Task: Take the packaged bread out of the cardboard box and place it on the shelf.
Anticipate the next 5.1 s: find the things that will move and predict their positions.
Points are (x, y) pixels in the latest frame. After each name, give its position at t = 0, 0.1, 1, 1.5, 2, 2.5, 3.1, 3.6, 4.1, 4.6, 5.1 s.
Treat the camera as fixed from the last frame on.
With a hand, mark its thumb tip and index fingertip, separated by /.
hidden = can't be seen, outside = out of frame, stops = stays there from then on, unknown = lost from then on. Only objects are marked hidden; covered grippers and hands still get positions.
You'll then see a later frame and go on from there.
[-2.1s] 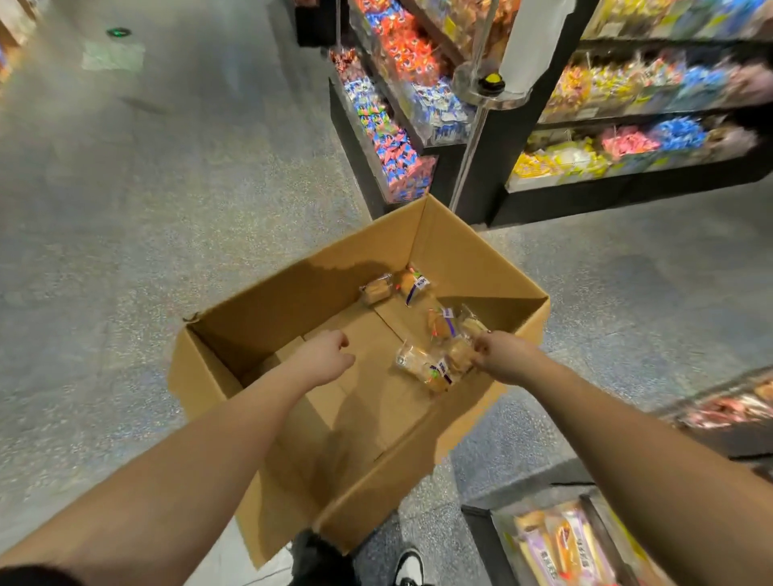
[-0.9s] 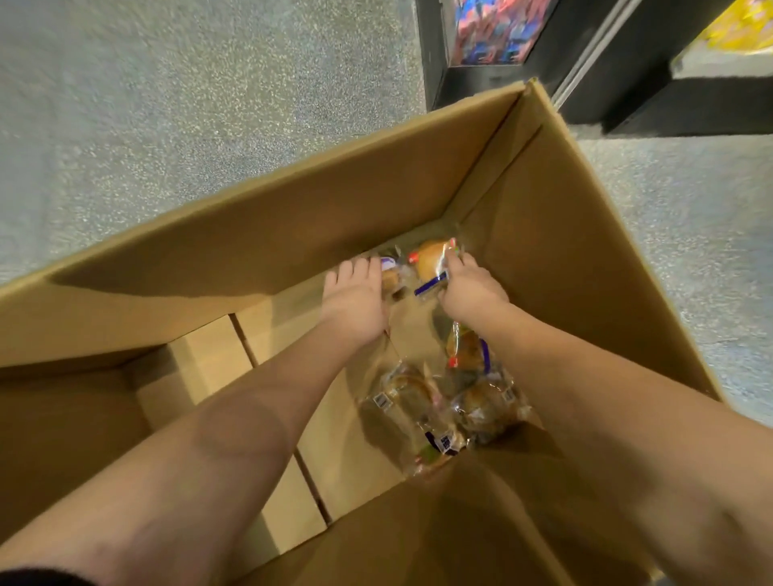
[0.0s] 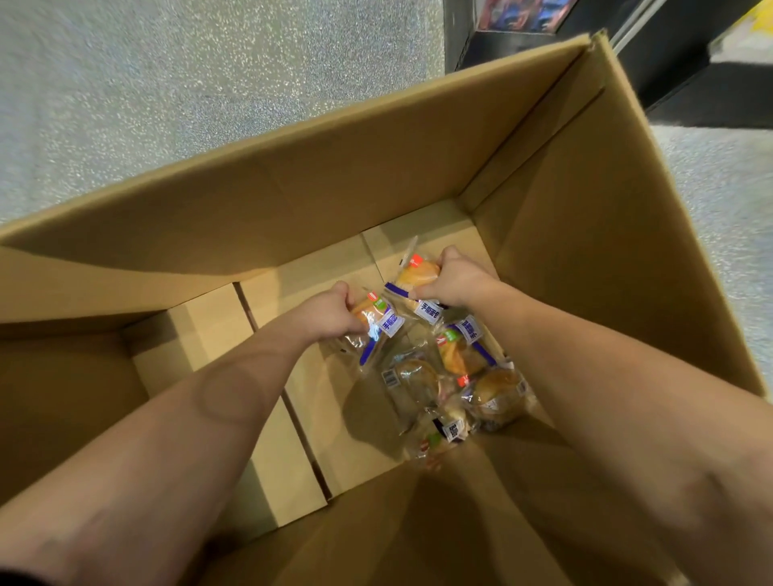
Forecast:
packaged bread with blue stripe: (370, 321) (371, 330) (240, 452) hidden hidden hidden hidden outside outside outside outside
packaged bread with blue stripe: (415, 282) (410, 285) (357, 448) hidden hidden hidden hidden hidden outside outside outside
left hand: (369, 333)/(350, 308) (373, 339)/(351, 310) (257, 451)/(263, 371) unknown
right hand: (410, 294)/(441, 262) (403, 294)/(437, 265) (361, 409)/(416, 366) unknown

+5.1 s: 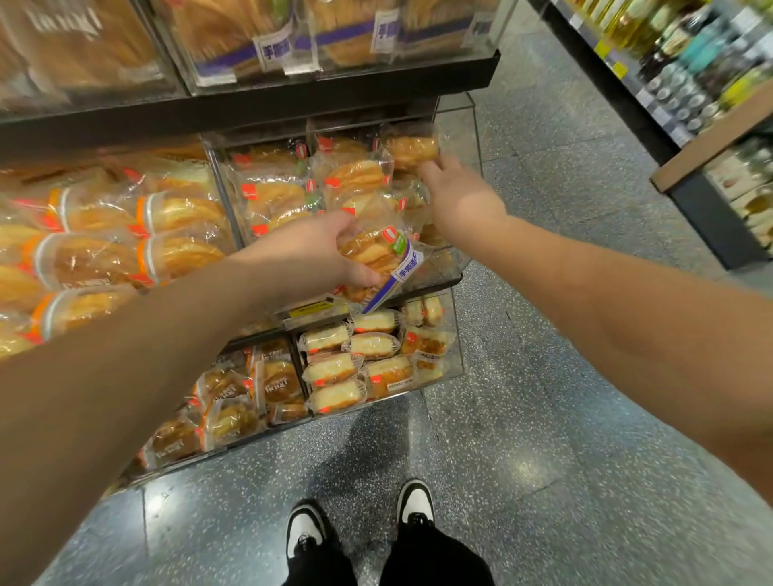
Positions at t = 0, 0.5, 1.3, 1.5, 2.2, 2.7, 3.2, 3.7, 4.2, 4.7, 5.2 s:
packaged bread with blue stripe: (380, 259) (378, 259) (383, 247) (399, 239) (432, 245) (442, 152) (404, 160) (417, 158) (414, 158) (412, 159) (431, 127)
packaged bread with blue stripe: (411, 151) (401, 132) (407, 123) stops
left hand: (386, 274)/(367, 209) (383, 274)/(364, 215) (391, 267)/(372, 217) (412, 252)/(392, 211) (442, 220)/(426, 190) (401, 195)/(376, 163) (384, 193)/(365, 162) (409, 189)/(396, 160) (404, 187)/(388, 159) (410, 178)/(389, 163) (337, 174)/(306, 153)
right hand: (458, 199)/(426, 166) (447, 178)/(410, 124) (417, 145)/(418, 142) (410, 240)/(392, 205) (445, 261)/(433, 225) (450, 146)/(474, 140) (438, 155)/(421, 139) (449, 177)/(441, 157) (440, 177)/(446, 136) (430, 174)/(434, 153) (444, 173)/(439, 181)

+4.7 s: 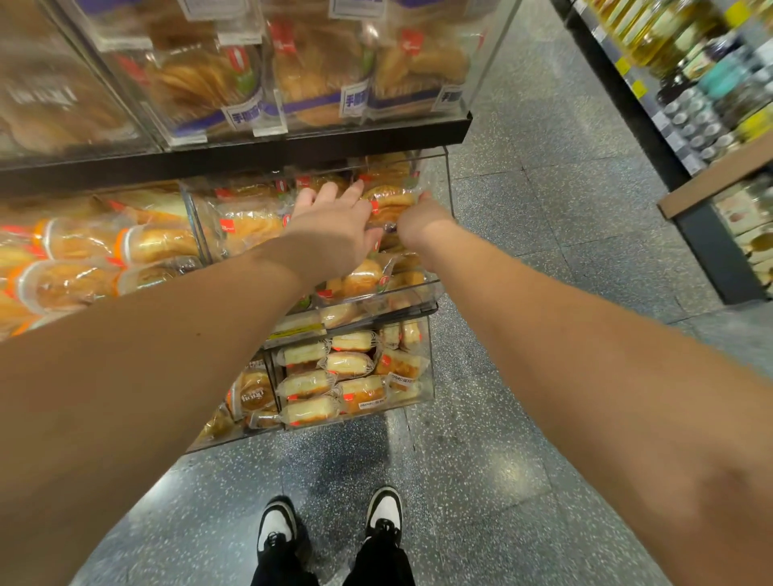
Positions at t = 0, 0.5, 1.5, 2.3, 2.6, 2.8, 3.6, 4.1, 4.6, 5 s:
left hand: (382, 224)/(367, 204) (283, 254)/(264, 221) unknown
right hand: (404, 219)/(413, 196) (392, 248)/(396, 246) unknown

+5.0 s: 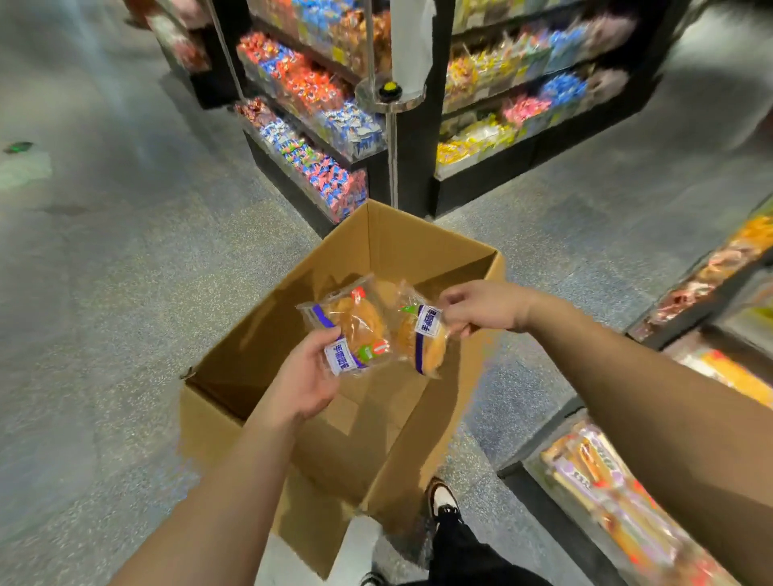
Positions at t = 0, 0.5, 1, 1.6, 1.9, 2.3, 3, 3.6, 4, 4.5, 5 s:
packaged bread with blue stripe: (351, 327) (583, 394) outside hidden hidden hidden outside outside outside outside hidden
packaged bread with blue stripe: (422, 332) (686, 418) outside hidden hidden hidden hidden outside outside outside outside
left hand: (353, 330)/(363, 325) (625, 431)/(616, 388) unknown
right hand: (441, 325)/(443, 325) (719, 452)/(759, 472) unknown

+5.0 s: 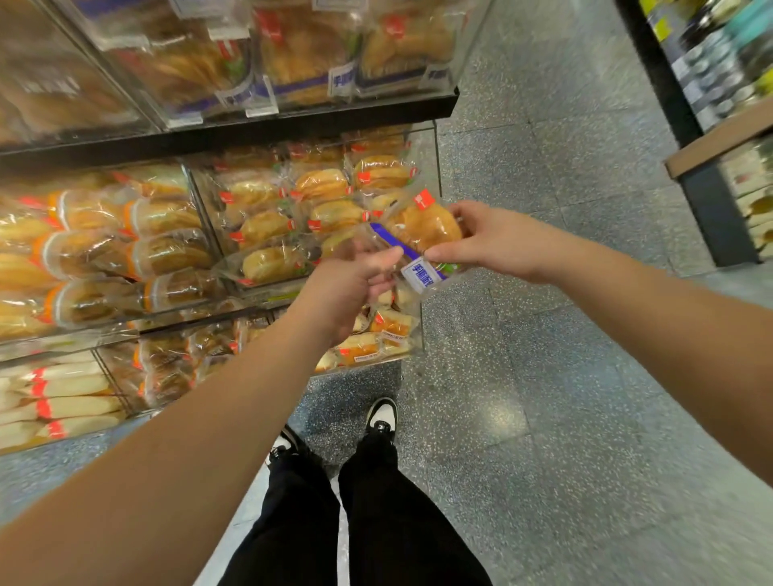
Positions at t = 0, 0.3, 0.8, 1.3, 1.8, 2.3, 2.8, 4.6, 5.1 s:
packaged bread with blue stripe: (418, 237) (440, 209) (394, 227) (392, 237) (399, 235) (405, 232) hidden hidden hidden
left hand: (399, 254)/(388, 251) (341, 227)/(343, 219) (381, 229)/(373, 203) (381, 235)/(374, 212) (384, 234)/(374, 218) (391, 243)/(379, 221) outside unknown
right hand: (418, 259)/(427, 235) (448, 233)/(450, 188) (411, 232)/(402, 199) (412, 252)/(397, 213) (429, 226)/(424, 217) (434, 232)/(417, 214) (155, 326)/(153, 267) unknown

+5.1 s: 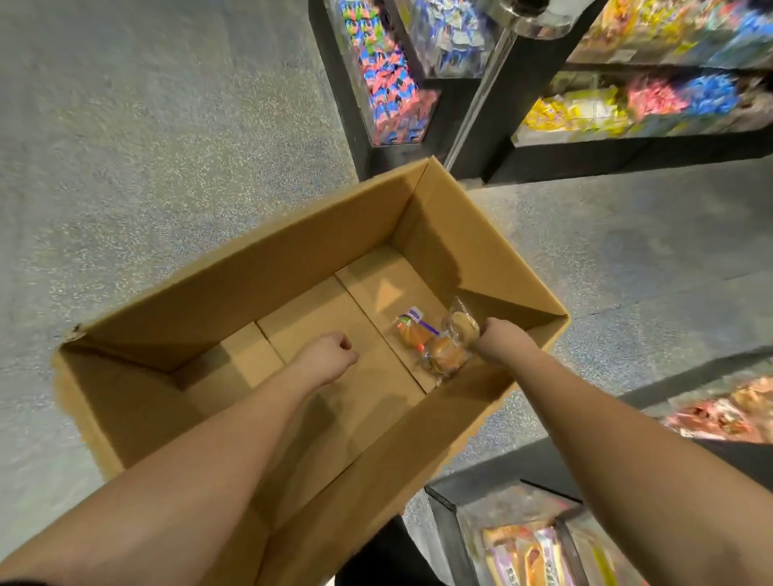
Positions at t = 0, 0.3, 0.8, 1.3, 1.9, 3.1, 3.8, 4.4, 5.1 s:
packaged bread with blue stripe: (414, 329) (414, 329) (414, 330) (375, 343) (355, 323) (316, 338) outside hidden hidden
packaged bread with blue stripe: (463, 325) (463, 325) (448, 327) (399, 322) (348, 348) (314, 373) outside hidden hidden
packaged bread with blue stripe: (444, 354) (444, 354) (444, 354) (444, 354) (444, 354) (422, 311) outside hidden hidden
left hand: (354, 351)/(348, 345) (390, 333)/(379, 326) (412, 327)/(393, 320) (372, 343)/(365, 340) (347, 328)/(350, 326) (310, 336)/(309, 342) outside unknown
right hand: (477, 338)/(485, 336) (466, 335)/(468, 333) (450, 347)/(456, 347) (404, 326)/(416, 319) (394, 327)/(392, 321) (430, 334)/(437, 310) outside unknown

